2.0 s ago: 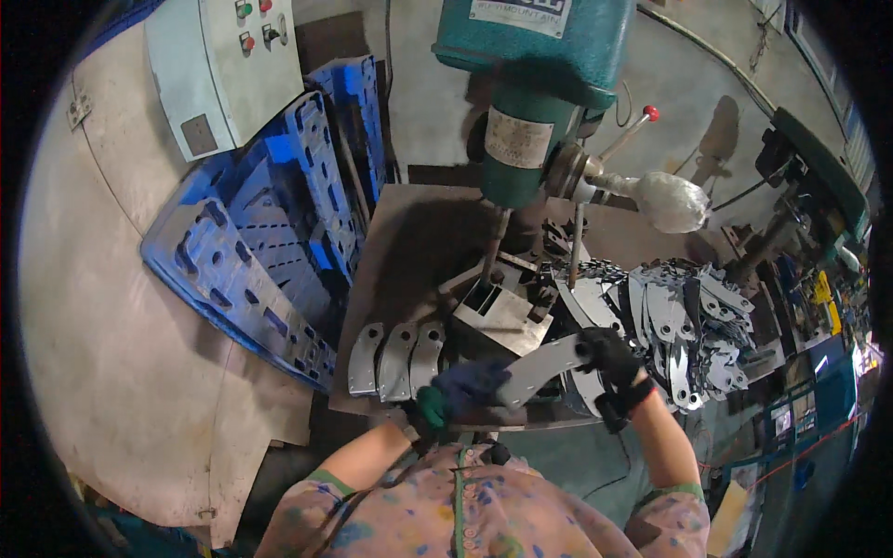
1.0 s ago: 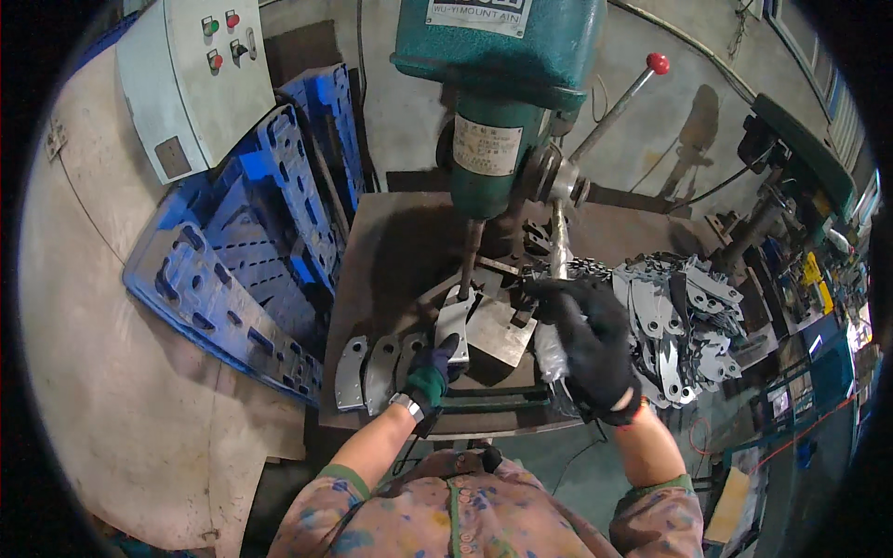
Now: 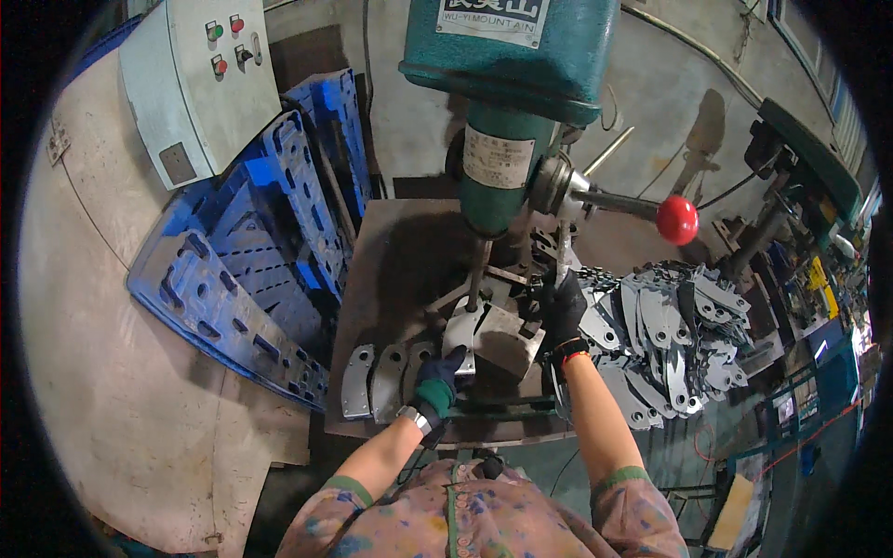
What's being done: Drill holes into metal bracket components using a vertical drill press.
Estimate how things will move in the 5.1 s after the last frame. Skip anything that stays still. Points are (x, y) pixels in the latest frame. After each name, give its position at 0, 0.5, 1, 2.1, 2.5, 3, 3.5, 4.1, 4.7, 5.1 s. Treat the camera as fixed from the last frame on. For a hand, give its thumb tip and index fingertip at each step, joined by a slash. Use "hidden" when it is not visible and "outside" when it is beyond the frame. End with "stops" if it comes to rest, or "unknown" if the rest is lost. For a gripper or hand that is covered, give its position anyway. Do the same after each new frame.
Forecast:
drill press feed handle: (569, 204) (565, 203) (556, 198) (595, 195) (595, 195) (595, 195) (595, 195) (581, 202) (569, 211) (576, 204)
curved metal bracket: (460, 333) (457, 331) (461, 332) (369, 375) (363, 381) stops
curved metal bracket: hidden hidden hidden hidden hidden (625, 309) (500, 405) (462, 338) stops
left hand: (460, 349)/(464, 357) (455, 349)/(460, 359) (457, 352)/(460, 359) (370, 394)/(362, 387) (354, 392)/(347, 382) (388, 376)/(379, 354) (477, 415)/(481, 414) (463, 351)/(466, 358) (469, 358)/(467, 363) (469, 352)/(471, 356)
right hand: (543, 284)/(551, 273) (542, 271)/(550, 271) (551, 241)/(559, 232) (602, 335)/(608, 321) (599, 344)/(606, 342) (645, 322)/(644, 319) (574, 339)/(559, 329) (653, 271)/(610, 227) (542, 302)/(572, 265) (548, 282)/(562, 270)

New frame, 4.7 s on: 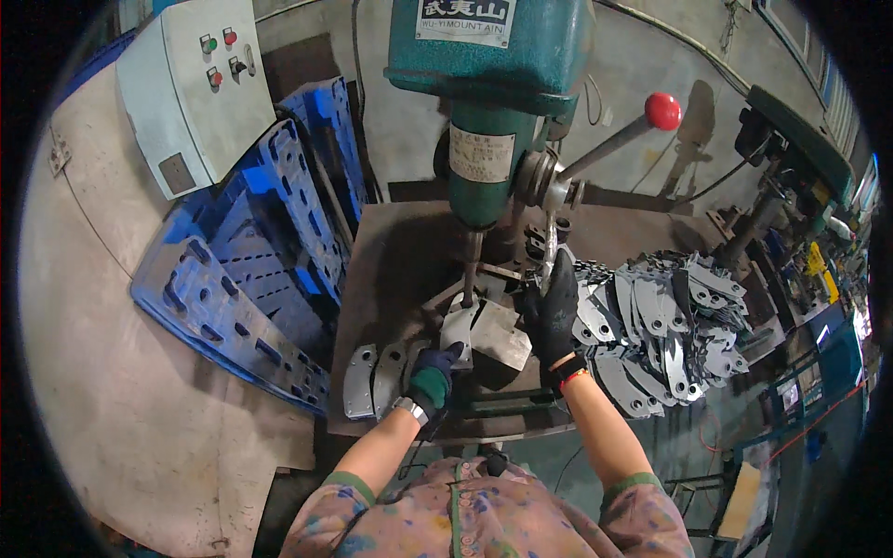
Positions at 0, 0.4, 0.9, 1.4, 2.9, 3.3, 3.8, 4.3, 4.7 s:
drill press feed handle: (554, 204) (563, 198) (560, 196) (556, 194) (568, 182) (568, 182) (568, 182) (568, 182) (557, 199)
curved metal bracket: (458, 331) (461, 329) (454, 326) (452, 324) (344, 383) (344, 384) (353, 384) stops
curved metal bracket: hidden hidden hidden hidden hidden (591, 294) (546, 371) (458, 352) (456, 333)
left hand: (463, 352)/(462, 357) (464, 346)/(466, 351) (454, 342)/(456, 350) (450, 344)/(449, 353) (341, 407)/(332, 389) (346, 400)/(334, 383) (459, 388)/(467, 372) (458, 373)/(468, 372) (457, 344)/(460, 348)
right hand: (531, 292)/(558, 254) (538, 274)/(551, 262) (538, 264)/(545, 258) (549, 220)/(557, 210) (589, 332)/(593, 330) (604, 311)/(606, 309) (595, 346)/(584, 353) (685, 208)/(663, 162) (602, 279)/(578, 262)

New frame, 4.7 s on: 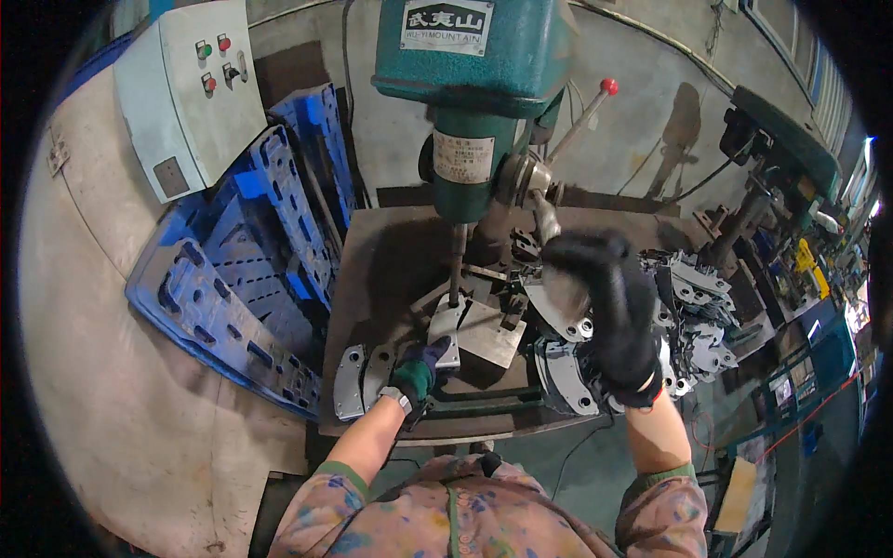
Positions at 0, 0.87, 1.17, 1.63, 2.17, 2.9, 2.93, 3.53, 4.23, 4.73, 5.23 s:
drill press feed handle: (540, 198) (528, 199) (540, 197) (549, 196) (523, 197) (547, 191) (548, 187) stops
curved metal bracket: (445, 331) (435, 329) (442, 328) (447, 327) (424, 331) (447, 332) (443, 334) (334, 383) (349, 379) stops
curved metal bracket: hidden hidden hidden hidden hidden hidden hidden (589, 377) (603, 384) (528, 398) (443, 344)
left hand: (446, 342)/(450, 346) (436, 337)/(434, 350) (443, 343)/(445, 346) (444, 342)/(445, 344) (426, 342)/(427, 354) (434, 346)/(436, 355) (434, 348)/(434, 354) (337, 394)/(328, 385) (361, 366)/(346, 351) (499, 420)/(500, 399) (455, 368)/(452, 368)
right hand: (578, 268)/(554, 252) (509, 273)/(532, 246) (519, 266)/(527, 259) (525, 257)/(532, 250) (516, 222)/(518, 213) (565, 220)/(521, 221) (579, 199)/(536, 199) (617, 330)/(596, 329) (583, 412)/(582, 398) (564, 371)/(560, 373) (672, 194)/(646, 151)

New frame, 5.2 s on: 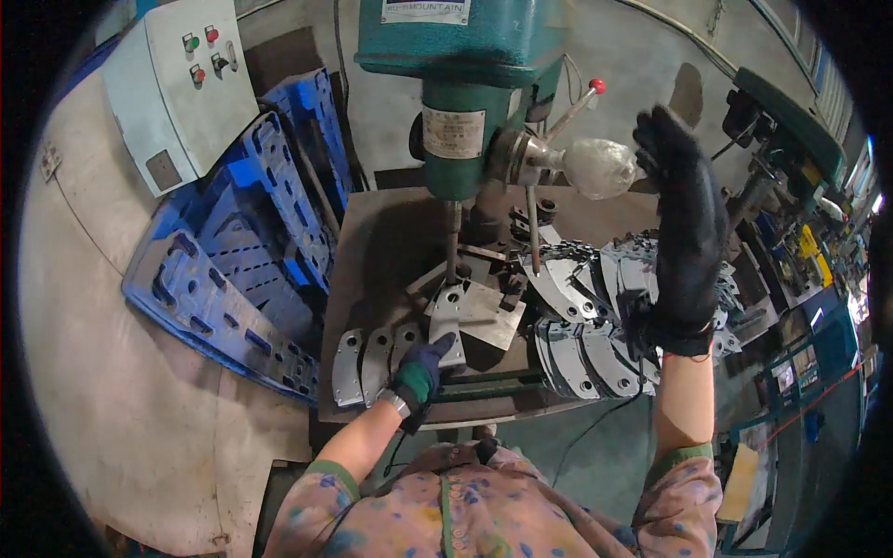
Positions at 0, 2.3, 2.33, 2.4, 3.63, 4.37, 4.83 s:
curved metal bracket: (445, 326) (448, 310) (448, 311) (447, 310) (447, 317) (340, 369) (352, 363)
left hand: (457, 351)/(454, 351) (447, 320)/(454, 335) (448, 320)/(455, 334) (447, 322)/(454, 335) (444, 328)/(449, 334) (338, 392)/(331, 380) (348, 373)/(327, 357)
right hand: (681, 167)/(651, 122) (530, 245)/(537, 234) (532, 245)/(537, 233) (530, 240)/(536, 233) (597, 153)/(535, 148) (614, 388)/(619, 373) (628, 383)/(626, 369)

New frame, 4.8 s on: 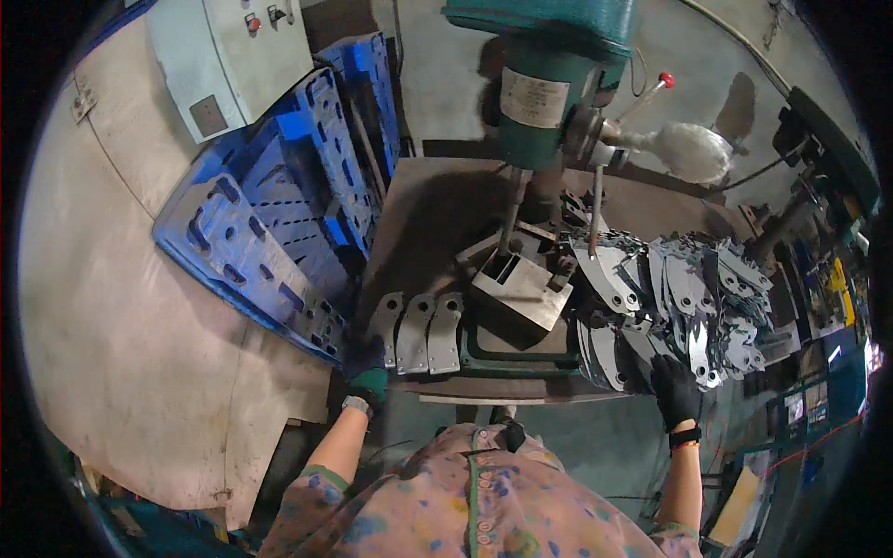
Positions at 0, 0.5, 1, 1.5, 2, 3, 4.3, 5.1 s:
drill press feed handle: (625, 138) (625, 138) (625, 138) (601, 153) (588, 153) (600, 157) (613, 140) (622, 139)
curved metal bracket: (643, 350) (577, 366) (485, 297) (485, 283) (481, 282) (488, 283) (482, 293) (381, 330)
left hand: (377, 338)/(357, 320) (543, 372)/(542, 337) (482, 320)/(486, 325) (486, 301)/(489, 312) (483, 309)/(478, 311) (487, 300)/(491, 313) (480, 319)/(474, 312) (370, 363)/(365, 345)
right hand: (657, 377)/(658, 363) (623, 351)/(618, 349) (745, 162)/(740, 99) (600, 254)/(579, 220) (565, 243)/(602, 211) (575, 224)/(582, 217) (672, 146)/(615, 127) (666, 357)/(669, 346)

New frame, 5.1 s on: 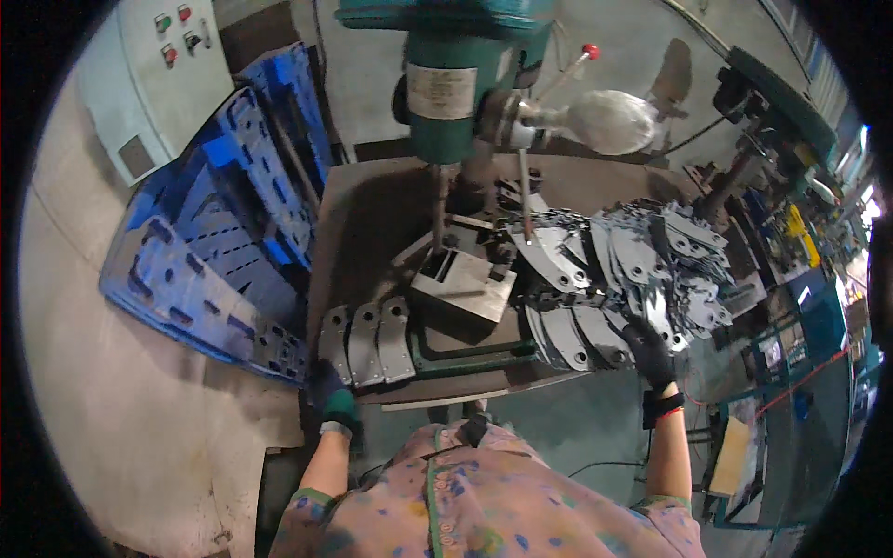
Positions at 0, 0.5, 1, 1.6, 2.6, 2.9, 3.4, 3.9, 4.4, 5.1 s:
drill press feed handle: (543, 119) (543, 119) (543, 119) (551, 116) (522, 142) (529, 138) (533, 136) (542, 137) (519, 145) (570, 122)
curved metal bracket: (603, 335) (605, 336) (503, 356) (433, 285) (428, 284) (430, 283) (430, 286) (432, 282) (423, 286) (337, 355)
left hand: (330, 378)/(322, 361) (324, 364)/(312, 348) (469, 381)/(470, 357) (433, 298)/(443, 308) (429, 303)/(434, 309) (431, 303)/(436, 307) (428, 298)/(434, 313) (429, 293)/(440, 311) (426, 298)/(429, 309) (335, 377)/(335, 380)
right hand: (626, 332)/(628, 321) (620, 363)/(624, 343) (541, 331)/(534, 327) (628, 96)/(601, 20) (506, 234)/(538, 194) (509, 223)/(522, 202) (514, 214)/(519, 204) (530, 177)/(537, 155) (504, 249)/(477, 248) (575, 283)/(582, 267)

